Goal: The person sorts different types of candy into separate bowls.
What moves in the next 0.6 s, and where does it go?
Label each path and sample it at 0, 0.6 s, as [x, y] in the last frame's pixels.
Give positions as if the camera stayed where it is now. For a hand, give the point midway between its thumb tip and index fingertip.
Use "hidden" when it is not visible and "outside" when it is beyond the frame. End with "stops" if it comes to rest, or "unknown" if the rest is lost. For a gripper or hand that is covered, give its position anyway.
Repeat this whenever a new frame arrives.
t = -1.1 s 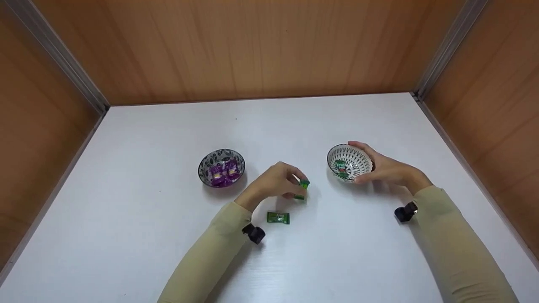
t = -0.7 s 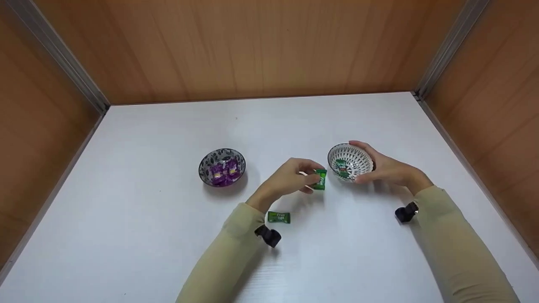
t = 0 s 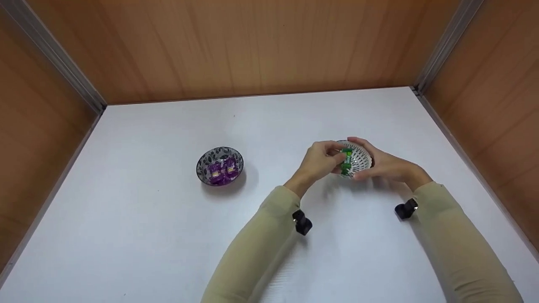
green wrapped candy: [346, 159] [354, 151]
left hand: [343, 152] [350, 144]

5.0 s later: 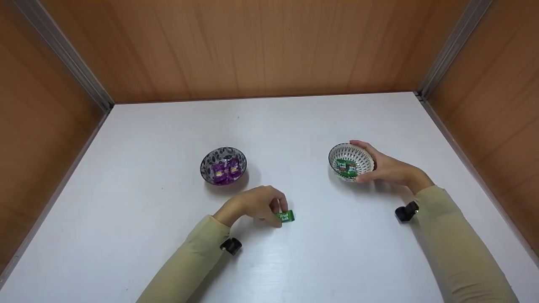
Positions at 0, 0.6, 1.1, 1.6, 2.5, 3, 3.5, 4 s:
green wrapped candy: [284, 216] [287, 215] [287, 214] [292, 216] [329, 174] [340, 158] [338, 152] [341, 152]
left hand: [278, 221] [280, 219] [280, 218] [285, 219] [322, 180] [333, 159] [333, 153] [335, 151]

